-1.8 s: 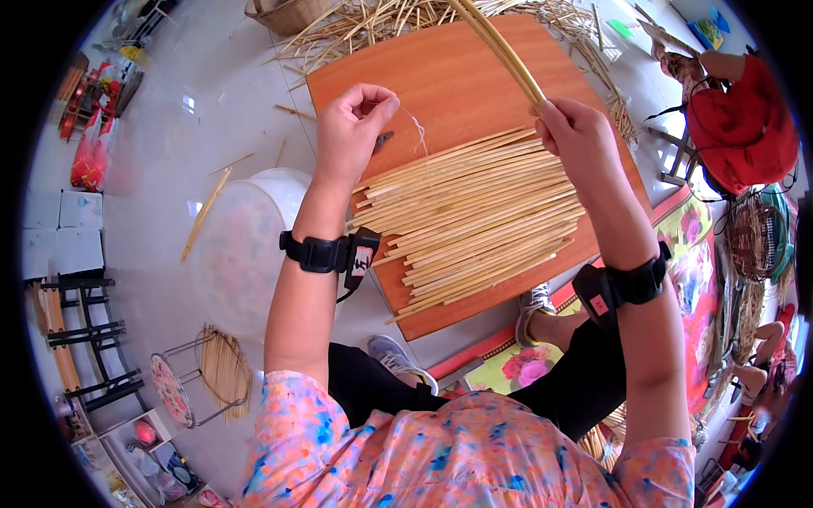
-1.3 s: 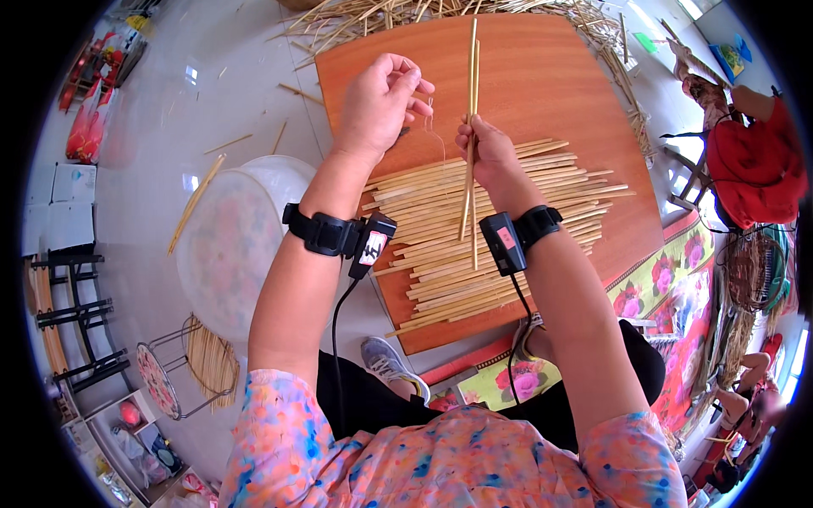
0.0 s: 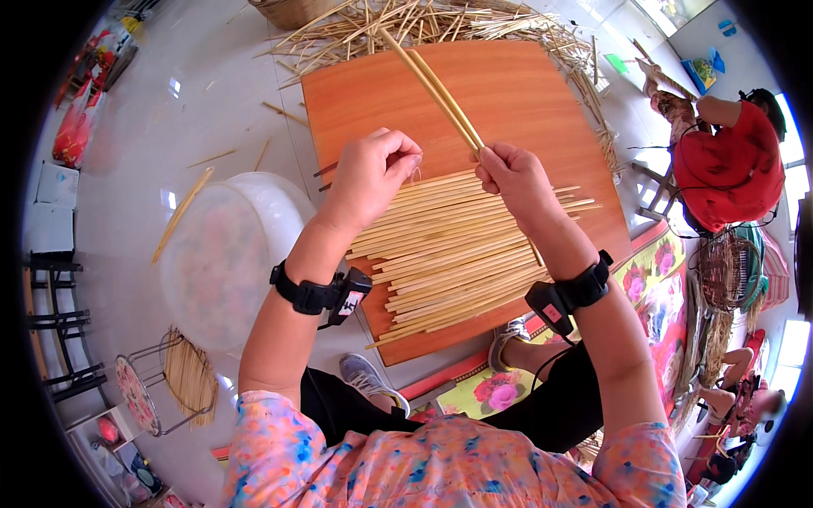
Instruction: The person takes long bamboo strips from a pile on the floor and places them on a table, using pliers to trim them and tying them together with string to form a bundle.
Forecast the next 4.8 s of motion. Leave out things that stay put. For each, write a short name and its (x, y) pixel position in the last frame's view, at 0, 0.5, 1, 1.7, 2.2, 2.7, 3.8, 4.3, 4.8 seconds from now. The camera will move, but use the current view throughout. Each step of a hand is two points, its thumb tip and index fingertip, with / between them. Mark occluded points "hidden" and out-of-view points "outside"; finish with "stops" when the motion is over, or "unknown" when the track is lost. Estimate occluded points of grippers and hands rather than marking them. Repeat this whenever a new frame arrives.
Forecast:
pair of bamboo strips: (480, 150) (473, 157) (475, 155) (476, 156) (475, 157) (475, 157) (471, 161) (467, 166) (459, 167)
needle with white string: (419, 171) (444, 171) (446, 165) (447, 164) (448, 163) (448, 163) (448, 165) (445, 169) (439, 172)
left hand: (414, 157)/(414, 158) (433, 172)/(425, 170) stops
right hand: (480, 151)/(471, 162) (474, 161)/(469, 175) (478, 159)/(472, 174) (478, 159)/(468, 172) (477, 160)/(471, 174) (477, 161)/(467, 171) (473, 164)/(468, 179) (467, 166)/(465, 188) (463, 169)/(463, 187)

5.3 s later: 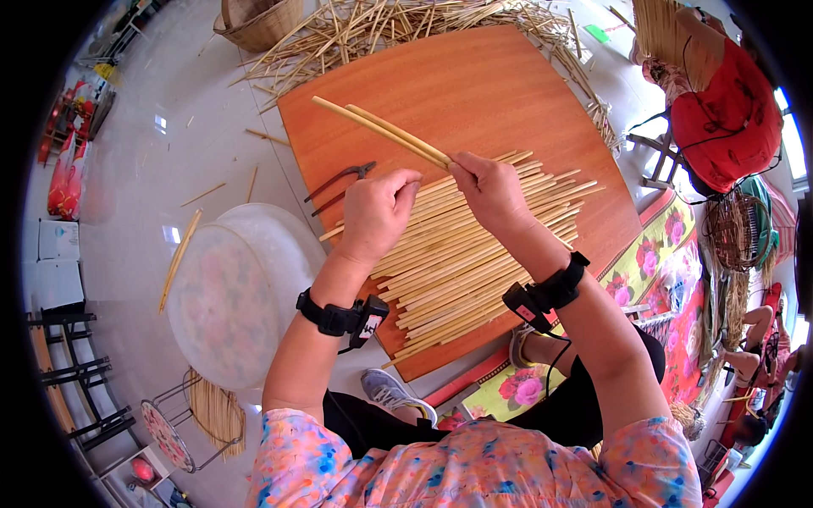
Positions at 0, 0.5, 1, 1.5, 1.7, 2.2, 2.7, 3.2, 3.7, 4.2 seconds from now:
pair of bamboo strips: (450, 163) (456, 168) (454, 170) (448, 179) (444, 178) (419, 190) (412, 189) (415, 197) (455, 175) (448, 179)
red-handled pliers: (339, 184) (339, 184) (339, 184) (339, 184) (339, 184) (339, 184) (339, 184) (339, 184) (353, 176) (330, 162)
left hand: (415, 183)/(416, 177) (416, 182)/(416, 178) (417, 179)/(418, 175) (419, 177)/(413, 179) (412, 160)/(406, 176) (401, 154)/(385, 181) (395, 155)/(386, 169) (395, 160)/(387, 163) (350, 189)/(342, 181) (325, 146)/(322, 156)
right hand: (451, 166)/(450, 162) (452, 173)/(462, 171) (449, 174)/(458, 173) (441, 184)/(453, 184) (437, 185)/(448, 181) (413, 195)/(417, 189) (409, 197)/(412, 189) (412, 203)/(416, 195) (449, 178)/(461, 184) (439, 184)/(451, 184)

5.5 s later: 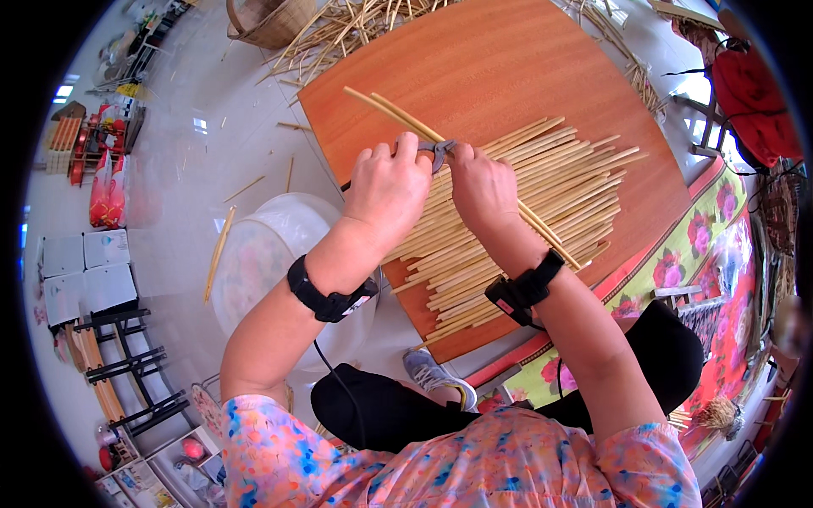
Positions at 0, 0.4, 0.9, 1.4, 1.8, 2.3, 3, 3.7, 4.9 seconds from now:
pair of bamboo strips: (465, 156) (471, 148) (472, 136) (467, 149) (480, 141) (472, 133) (436, 117) (447, 128) (463, 142)
needle with white string: hidden hidden (446, 146) (437, 157) (441, 142) (439, 143) (426, 143) (418, 137) (432, 150)
red-handled pliers: (409, 161) (413, 146) (423, 135) (418, 120) (364, 157) (376, 138) (368, 154) stops
left hand: (418, 175)/(410, 173) (428, 162)/(416, 160) (434, 150)/(424, 149) (436, 133)/(422, 128) (371, 160)/(356, 170) (385, 143)/(378, 138) (421, 139)/(421, 131) (389, 109)/(382, 108) (417, 142)/(429, 139)
right hand: (450, 160)/(463, 159) (460, 151)/(464, 150) (461, 136)/(465, 137) (451, 148)/(456, 149) (465, 138)/(478, 142) (464, 138)/(479, 140) (436, 124)/(441, 118) (440, 134)/(449, 130) (449, 147)/(450, 141)

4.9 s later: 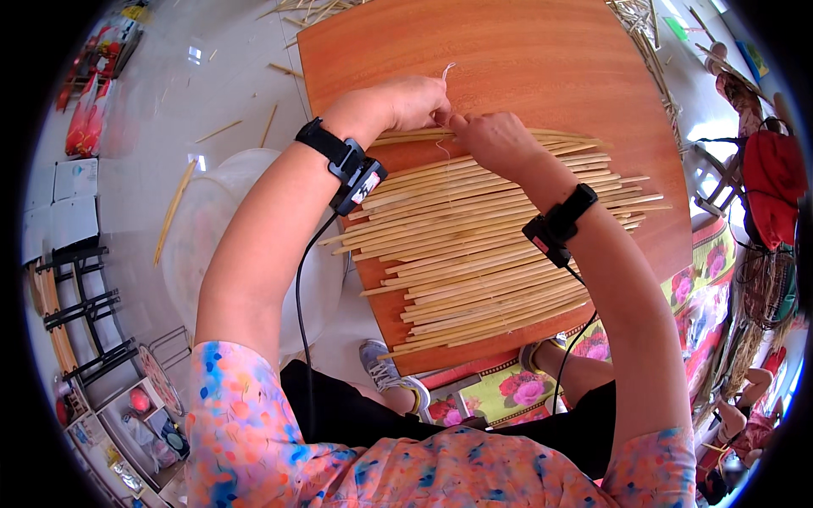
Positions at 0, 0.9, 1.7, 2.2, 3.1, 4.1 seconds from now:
pair of bamboo strips: (480, 133) (474, 134) (475, 143) (468, 145) hidden hidden
needle with white string: (443, 133) (447, 111) (439, 117) (432, 109) stops
left hand: (426, 119)/(442, 119) (433, 100)/(437, 100) (430, 101)/(439, 77) (456, 228)/(451, 164) (104, 244)/(96, 229) (178, 231)/(173, 225)
right hand: (464, 135)/(466, 128) (468, 141)/(460, 135) (484, 148)/(470, 134) (489, 179)/(503, 136) (464, 286)/(464, 259) (433, 371)/(432, 343)

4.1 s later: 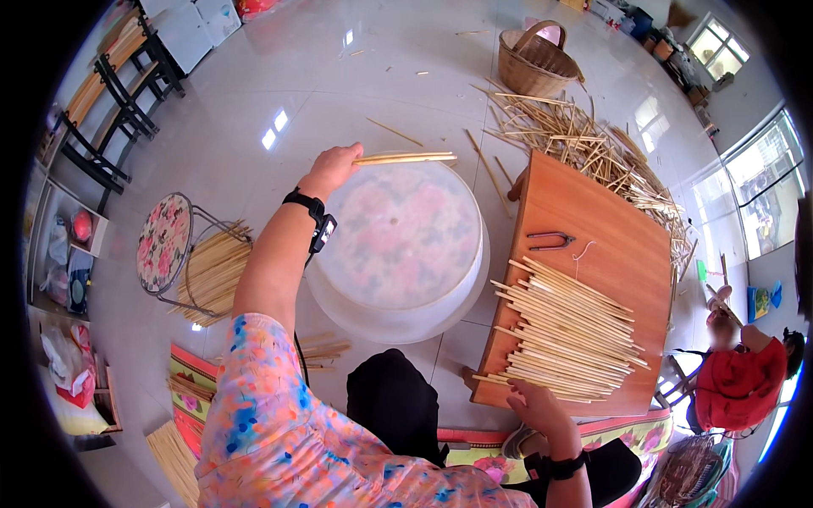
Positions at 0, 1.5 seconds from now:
small bunch of bamboo strips: (387, 159) (586, 378)
left hand: (355, 167)/(355, 158) (496, 392)/(536, 367)
right hand: (511, 400)/(513, 383) (571, 413)/(573, 380)

